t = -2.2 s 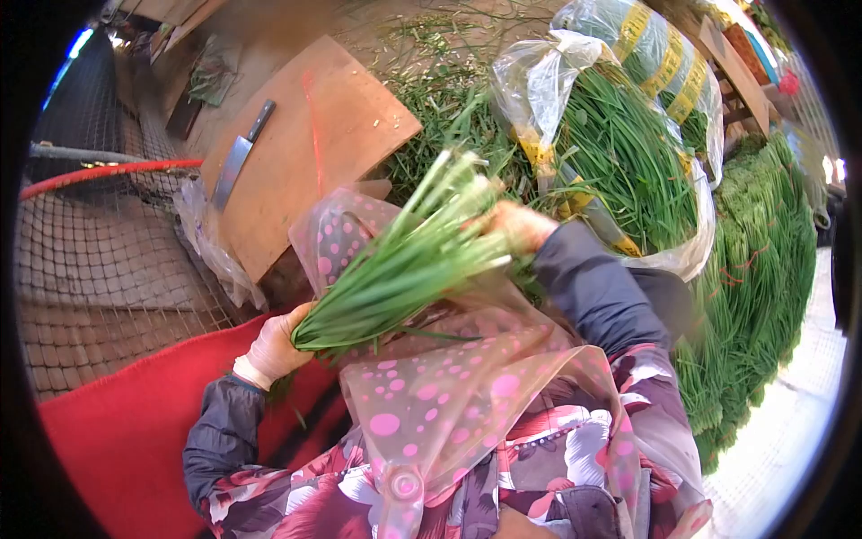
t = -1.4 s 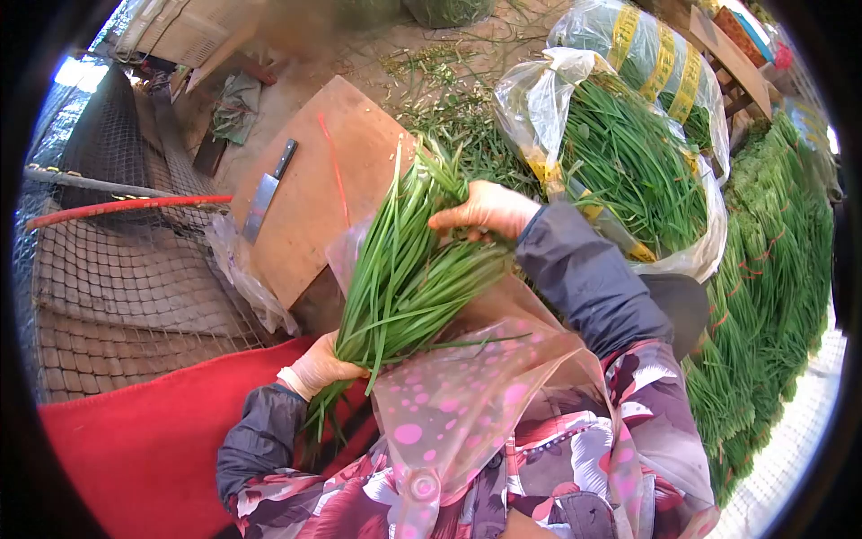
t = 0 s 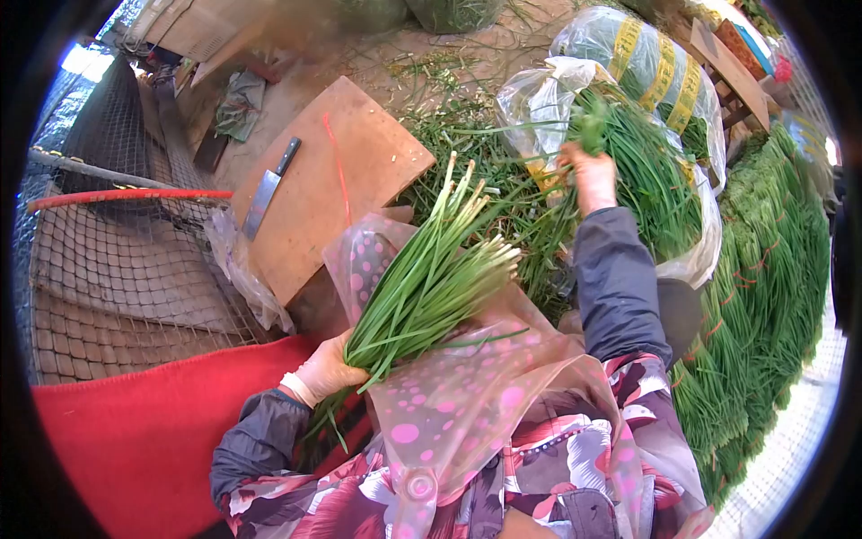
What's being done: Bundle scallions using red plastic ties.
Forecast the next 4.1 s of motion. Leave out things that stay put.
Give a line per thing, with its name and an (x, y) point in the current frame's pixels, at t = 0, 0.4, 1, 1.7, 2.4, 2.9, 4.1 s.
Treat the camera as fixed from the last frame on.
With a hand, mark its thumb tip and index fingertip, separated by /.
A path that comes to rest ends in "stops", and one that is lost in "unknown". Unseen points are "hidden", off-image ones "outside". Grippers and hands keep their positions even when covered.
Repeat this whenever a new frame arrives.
bunch of green scallions: (420, 283) (422, 286) (426, 291) (408, 288) (393, 268) (373, 261) (383, 257)
left hand: (376, 375)/(382, 331) (379, 372)/(383, 332) (381, 368)/(384, 327) (383, 373)/(386, 331) (375, 360)/(370, 329) (366, 364)/(369, 348) (376, 360)/(378, 345)
right hand: (581, 136)/(576, 140) (467, 237)/(466, 222) (455, 207)/(457, 211) (440, 255)/(447, 251) (440, 204)/(430, 216) (509, 239)/(518, 214) (552, 200)/(557, 209)

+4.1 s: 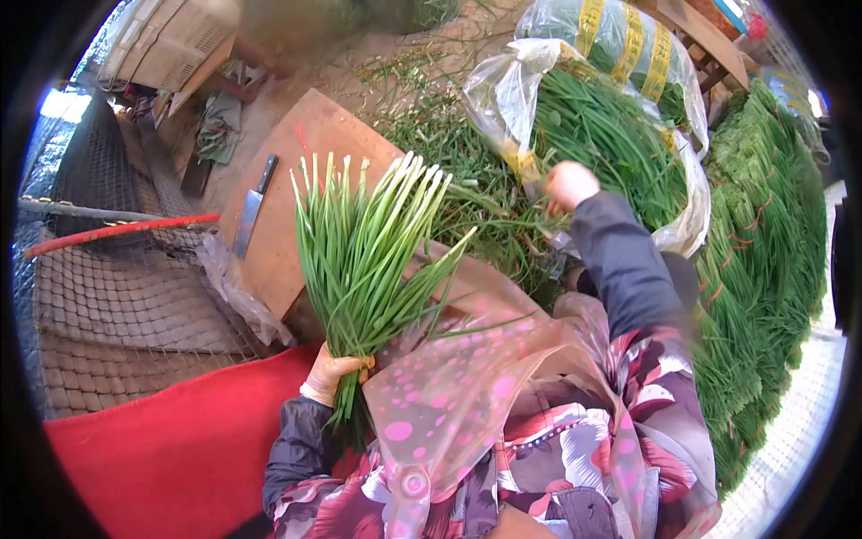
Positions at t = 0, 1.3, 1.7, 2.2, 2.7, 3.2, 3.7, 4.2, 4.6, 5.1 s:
bunch of green scallions: (364, 259) (401, 266) (433, 254) (425, 302) (388, 287) (383, 269) (425, 248) (433, 270) (427, 268) (416, 264)
left hand: (367, 361)/(369, 345) (376, 368)/(375, 338) (386, 341)/(380, 303) (374, 365)/(373, 325) (368, 373)/(372, 342) (379, 367)/(384, 338) (404, 363)/(368, 303) (311, 390)/(292, 319) (474, 204)/(427, 132) (445, 220)/(446, 174)
right hand: (528, 182)/(535, 191) (465, 111)/(464, 112) (411, 166)/(428, 154) (423, 251)/(429, 233) (568, 122)/(567, 135) (512, 250)/(526, 261) (518, 244)/(434, 219) (471, 245)/(437, 255) (438, 236)/(428, 215) (442, 228)/(423, 214)

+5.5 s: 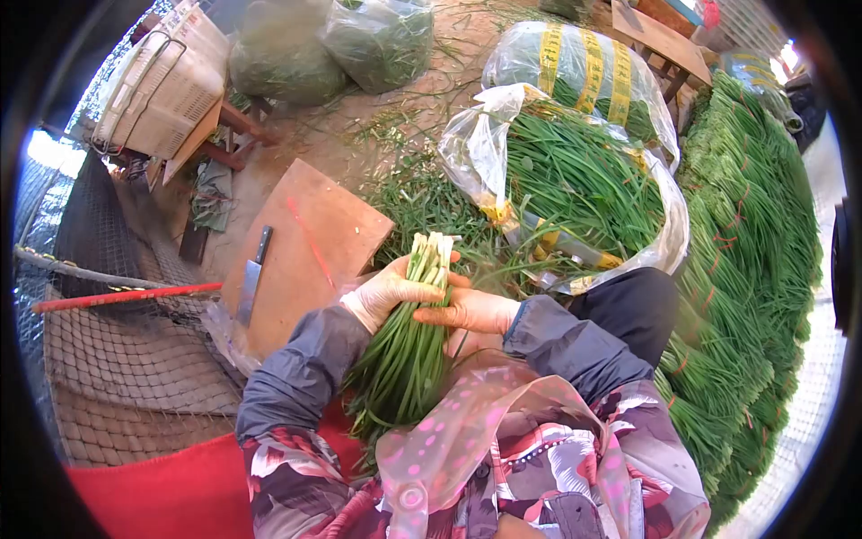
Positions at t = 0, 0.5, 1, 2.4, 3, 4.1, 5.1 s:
bunch of green scallions: (408, 337) (410, 354) (190, 167) (347, 162) (471, 238) (309, 262) (285, 267)
right hand: (422, 320)/(416, 308) (381, 216)/(376, 182) (515, 286)/(508, 273) (553, 300)/(531, 281) (552, 237)/(423, 248) (310, 250)/(277, 229) (620, 234)/(643, 188)

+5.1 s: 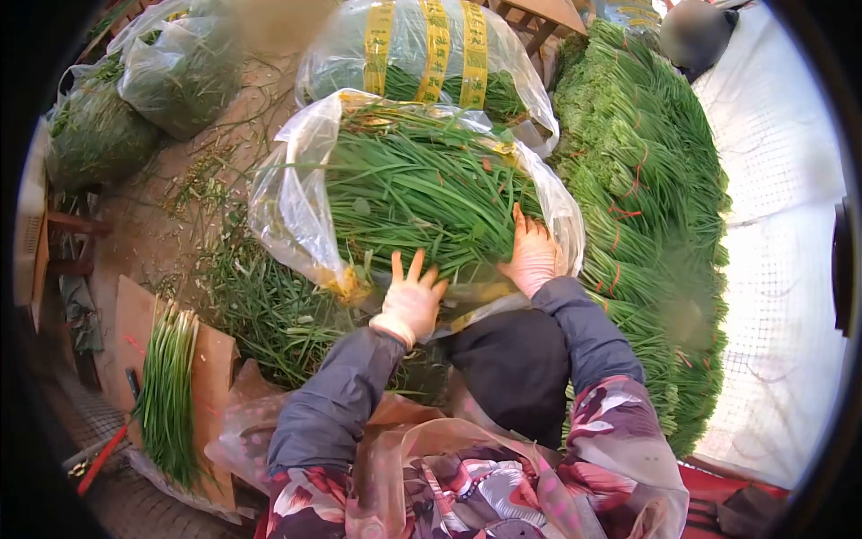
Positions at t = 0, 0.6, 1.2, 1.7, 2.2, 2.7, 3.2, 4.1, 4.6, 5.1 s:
bunch of green scallions: (451, 222) (488, 173) (351, 273) (350, 294) (323, 317) (354, 320) (216, 354) (276, 367) outside (317, 460)
left hand: (431, 313)/(440, 288) (457, 292)/(451, 264) (330, 266)/(338, 236) (348, 281)/(355, 254) (317, 325)/(330, 285) (338, 309)/(359, 278) (257, 414)/(248, 372) (343, 422)/(308, 389) outside/(408, 523) (308, 506)/(325, 468)
right hand: (500, 261)/(522, 199) (544, 223)/(526, 185) (547, 215)/(559, 188) (508, 227)/(510, 163) (509, 253)/(506, 179) (495, 285)/(471, 244) (377, 452)/(316, 380) (290, 477)/(249, 417) outside (455, 537)/(379, 488)

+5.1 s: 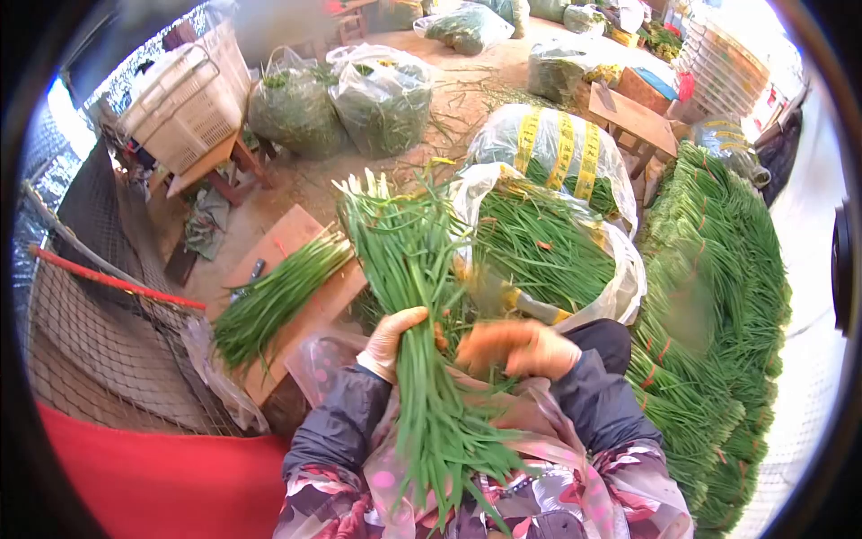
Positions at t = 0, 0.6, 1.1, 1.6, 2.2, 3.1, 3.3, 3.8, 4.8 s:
bunch of green scallions: (418, 330) (407, 311) (396, 351) (376, 387) (366, 387) (367, 382) (362, 386) (358, 391) (340, 409)
left hand: (415, 311)/(434, 310) (438, 386)/(432, 359) (383, 435)/(383, 407) (322, 437)/(314, 417) (307, 414)/(312, 390) (319, 431)/(318, 389) (320, 431)/(320, 388) (328, 436)/(310, 392) (309, 424)/(303, 387)
right hand: (508, 342)/(469, 318) (412, 302)/(403, 296) (456, 264)/(439, 259) (548, 232)/(538, 227) (408, 324)/(410, 314) (408, 361)/(423, 333) (394, 372)/(396, 356) (436, 301)/(436, 296) (343, 390)/(347, 358)

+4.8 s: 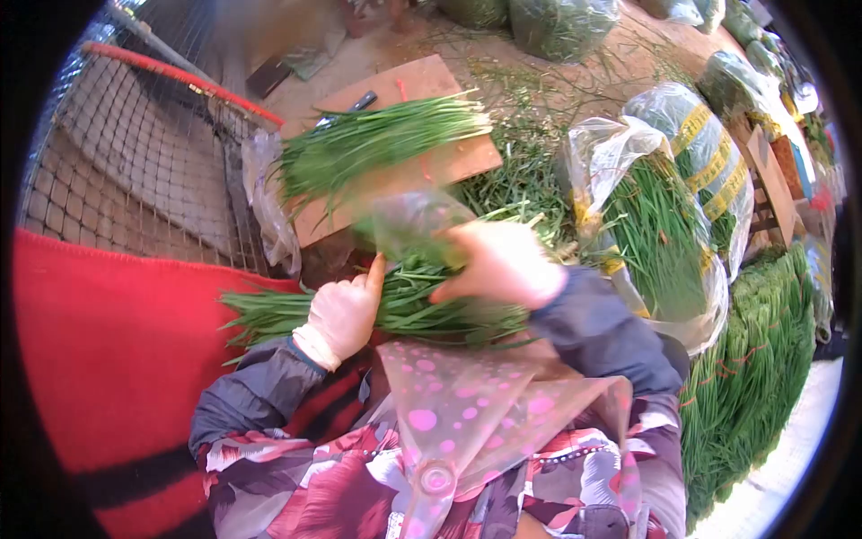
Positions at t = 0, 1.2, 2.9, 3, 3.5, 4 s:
bunch of green scallions: (411, 299) (446, 297) (434, 280) (447, 250) (438, 248) (463, 255)
left hand: (364, 301)/(379, 255) (359, 313)/(374, 284) (365, 293)/(365, 261) (365, 289)/(364, 256) (358, 300)/(362, 260) (361, 291)/(375, 256)
right hand: (438, 287)/(458, 249) (514, 239)/(524, 231) (592, 213)/(589, 215) (644, 190)/(634, 191) (554, 202)/(552, 199) (484, 234)/(498, 198)

